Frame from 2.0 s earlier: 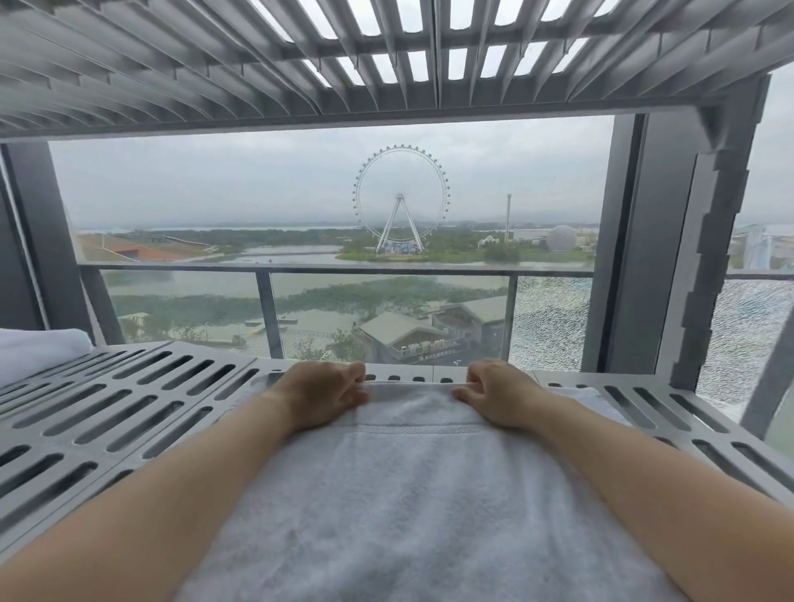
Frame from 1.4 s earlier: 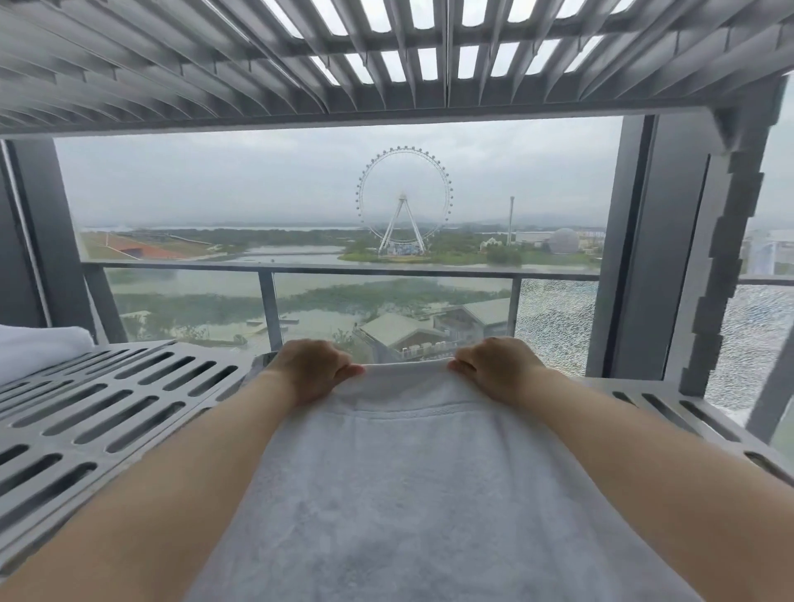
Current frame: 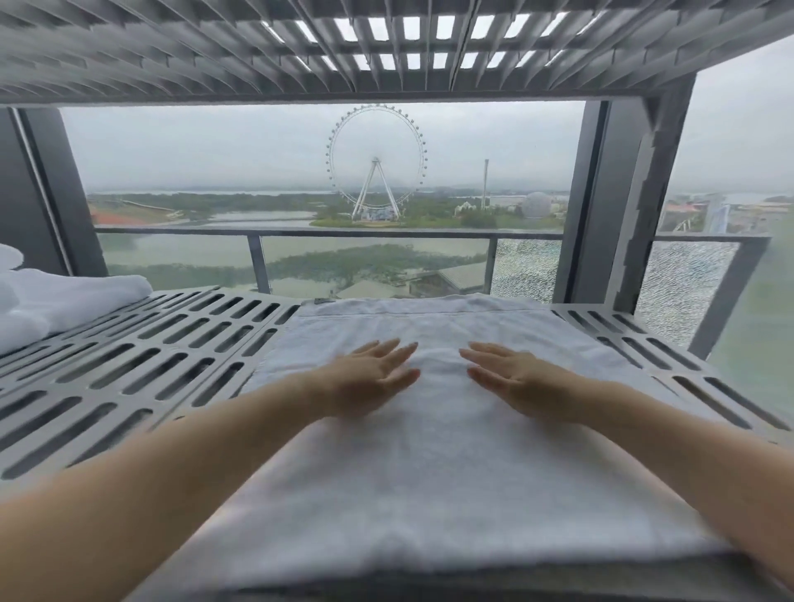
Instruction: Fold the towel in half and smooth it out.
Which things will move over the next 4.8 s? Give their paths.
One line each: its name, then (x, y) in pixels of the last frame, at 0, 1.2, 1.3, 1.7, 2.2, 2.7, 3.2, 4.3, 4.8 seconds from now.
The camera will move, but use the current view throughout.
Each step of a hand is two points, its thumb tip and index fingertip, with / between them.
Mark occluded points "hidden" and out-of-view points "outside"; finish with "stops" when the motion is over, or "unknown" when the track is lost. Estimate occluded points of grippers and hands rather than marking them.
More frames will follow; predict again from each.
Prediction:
white towel: (437, 397) (437, 397) (437, 397) (437, 397) (472, 403) (455, 376) (433, 357) (439, 387) (442, 387)
left hand: (416, 375)/(415, 345) (376, 581)/(387, 473) (437, 582)/(436, 471) (555, 574)/(521, 458) (384, 576)/(440, 506) (312, 447)/(340, 442) (325, 346)/(346, 342) (367, 386)/(346, 385) (369, 375)/(343, 382)
right hand: (468, 373)/(458, 350) (393, 572)/(396, 467) (393, 581)/(394, 468) (580, 574)/(561, 462) (684, 571)/(659, 558) (614, 408)/(606, 422) (532, 338)/(528, 345) (529, 375)/(545, 381) (536, 367)/(564, 384)

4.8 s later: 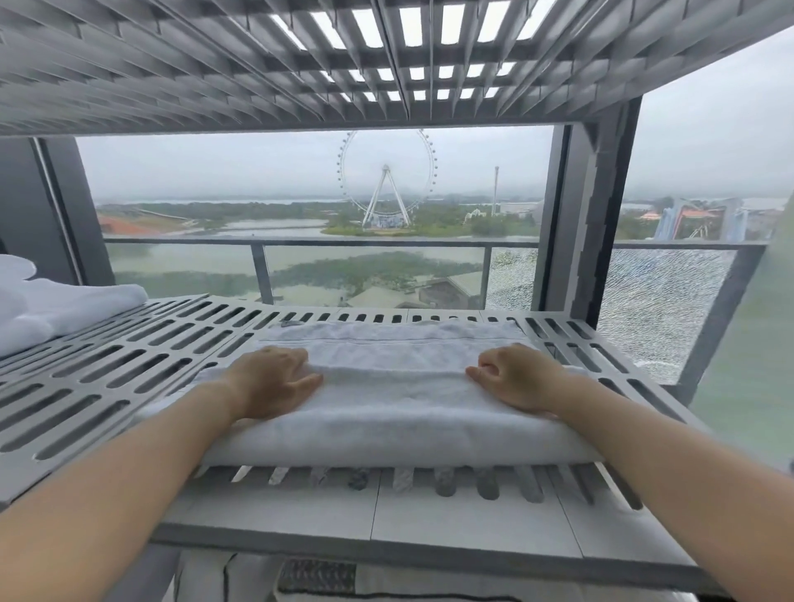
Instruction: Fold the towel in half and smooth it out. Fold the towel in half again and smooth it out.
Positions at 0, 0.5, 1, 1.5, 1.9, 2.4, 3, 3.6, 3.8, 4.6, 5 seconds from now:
white towel: (397, 387) (395, 385) (392, 382) (389, 382) (364, 383) (385, 382) (410, 381) (397, 385) (402, 385) (414, 381) (426, 382)
left hand: (319, 373)/(296, 379) (316, 375)/(294, 378) (389, 401)/(390, 370) (392, 398)/(402, 369) (494, 416)/(491, 379) (484, 447)/(466, 395) (327, 457)/(351, 402) (267, 433)/(291, 400) (271, 421)/(294, 392) (258, 364)/(259, 360) (266, 364)/(264, 350)
right hand: (466, 368)/(491, 383) (460, 361)/(476, 366) (405, 401)/(404, 374) (460, 389)/(456, 369) (504, 403)/(505, 371) (476, 429)/(462, 389) (345, 457)/(336, 394) (304, 412)/(315, 409) (275, 407)/(288, 391) (311, 361)/(323, 368) (319, 357)/(328, 358)

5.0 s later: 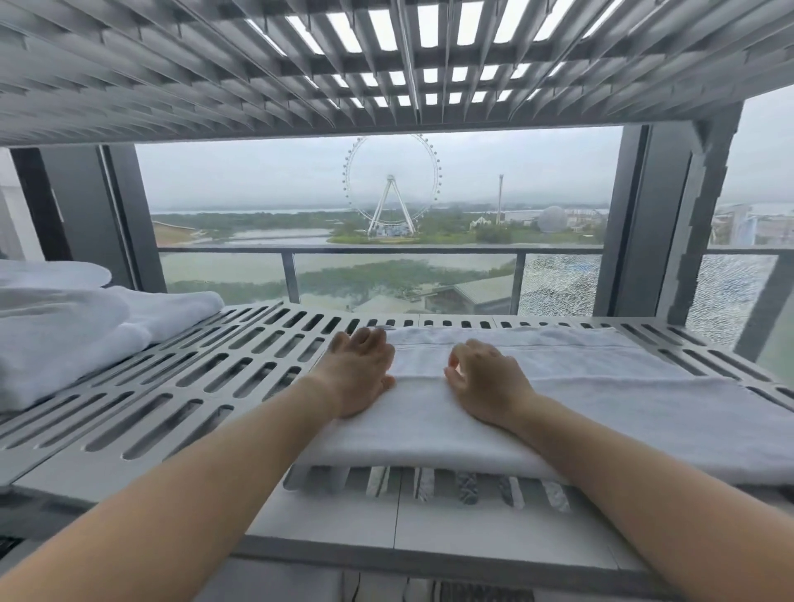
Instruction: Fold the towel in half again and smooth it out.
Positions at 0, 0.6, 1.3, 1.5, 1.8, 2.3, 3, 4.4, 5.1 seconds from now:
white towel: (546, 391) (543, 398) (500, 400) (499, 398) (500, 396) (517, 410) (510, 392) (554, 432) (517, 400)
left hand: (395, 372)/(385, 358) (424, 411)/(437, 382) (552, 392)/(547, 368) (597, 380)/(598, 357) (639, 397)/(637, 370) (523, 356)/(512, 340) (486, 325)/(478, 314) (378, 459)/(418, 445) (530, 426)/(575, 407)
right hand: (448, 365)/(453, 366) (460, 393)/(464, 365) (596, 389)/(593, 368) (606, 385)/(601, 366) (656, 385)/(656, 367) (554, 351)/(554, 355) (525, 339)/(521, 320) (723, 449)/(667, 417) (732, 433)/(700, 393)

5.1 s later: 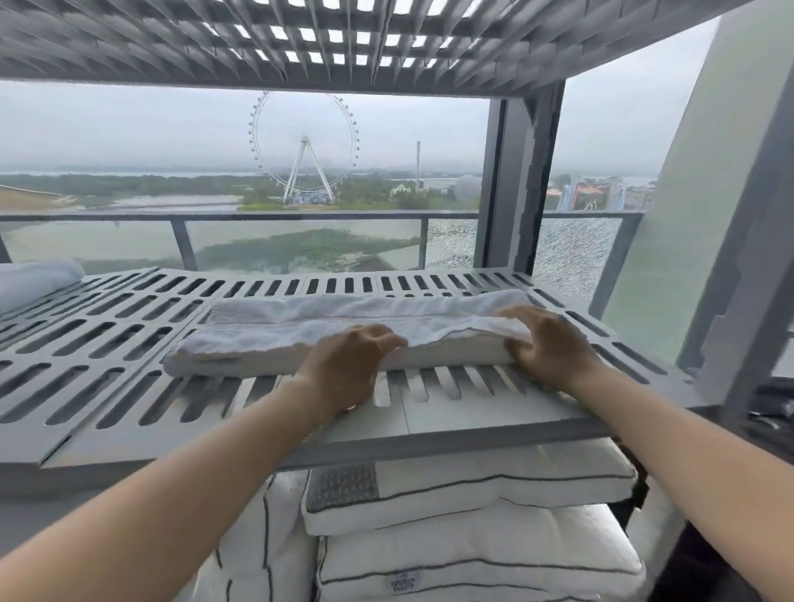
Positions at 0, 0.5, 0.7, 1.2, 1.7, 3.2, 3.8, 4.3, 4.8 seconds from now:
white towel: (366, 333) (383, 330) (391, 331) (407, 329) (398, 330) (384, 331) (343, 335) (340, 333) (366, 332)
left hand: (373, 351)/(408, 333) (473, 326)/(488, 316) (488, 339)/(504, 333) (508, 336)/(500, 335) (480, 336)/(468, 322) (233, 345)/(260, 340) (178, 367)/(190, 351) (168, 369)/(193, 363) (190, 373)/(218, 340)
right hand: (514, 340)/(498, 314) (549, 321)/(518, 316) (550, 339)/(529, 342) (541, 306)/(515, 302) (482, 331)/(471, 309) (315, 350)/(299, 332) (204, 358)/(220, 359) (190, 352)/(212, 363) (271, 352)/(258, 330)

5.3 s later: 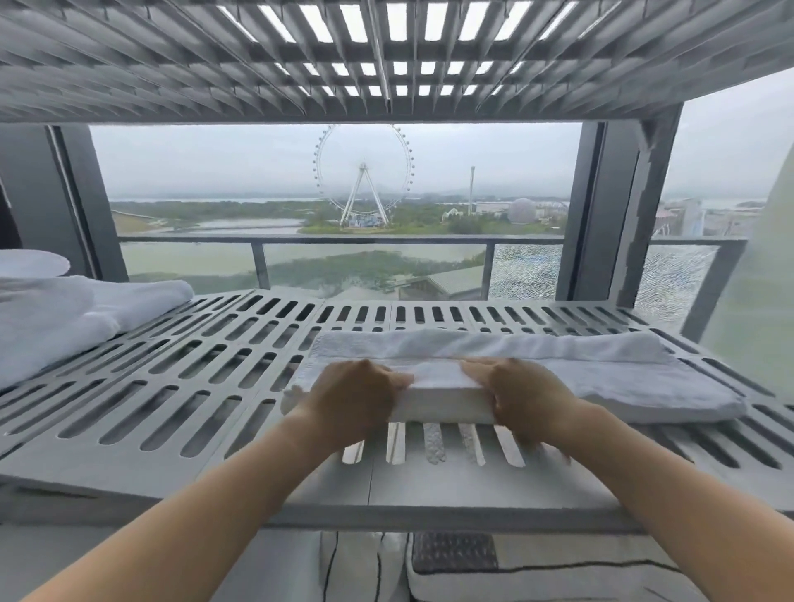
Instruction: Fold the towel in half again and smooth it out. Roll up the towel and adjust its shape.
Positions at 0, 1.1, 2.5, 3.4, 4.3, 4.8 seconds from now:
white towel: (502, 375) (476, 379) (514, 378) (492, 376) (482, 373) (526, 366)
left hand: (386, 383)/(412, 377) (534, 348)/(529, 329) (485, 384)/(449, 351) (325, 420)/(346, 369) (293, 370)/(324, 354) (385, 300)/(422, 281)
right hand: (494, 387)/(462, 371) (534, 343)/(524, 348) (475, 369)/(467, 351) (358, 400)/(367, 364) (352, 410)/(353, 367) (458, 368)/(452, 354)

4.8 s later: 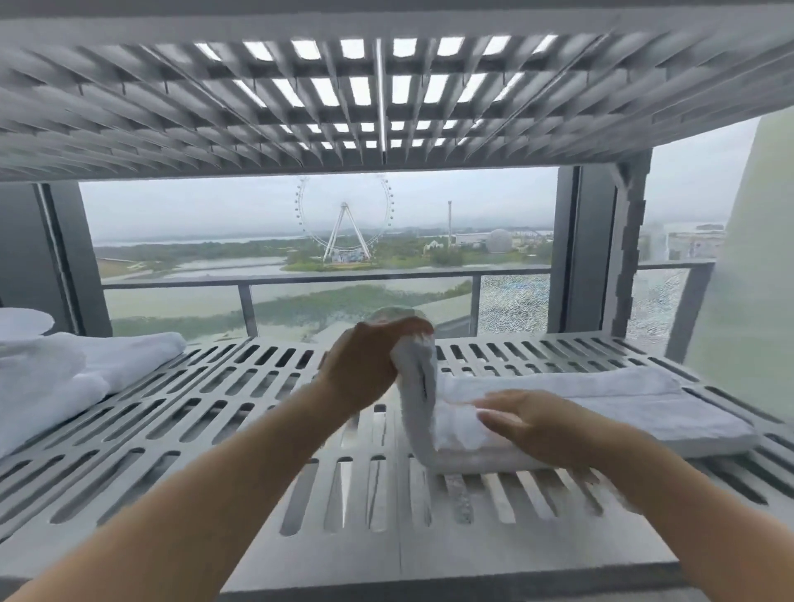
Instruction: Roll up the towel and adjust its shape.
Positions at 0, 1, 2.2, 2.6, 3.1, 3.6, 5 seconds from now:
white towel: (546, 410) (587, 406) (581, 409) (595, 405) (615, 412) (607, 414) (624, 414)
left hand: (398, 348)/(434, 328) (531, 420)/(531, 376) (496, 433)/(499, 383) (506, 431)/(497, 363) (522, 409)/(530, 362) (541, 410)/(541, 364) (664, 428)/(601, 421)
right hand: (476, 414)/(466, 399) (551, 446)/(518, 394) (556, 452)/(519, 400) (547, 370)/(518, 354) (613, 376)/(588, 357) (572, 417)/(538, 370) (648, 418)/(623, 410)

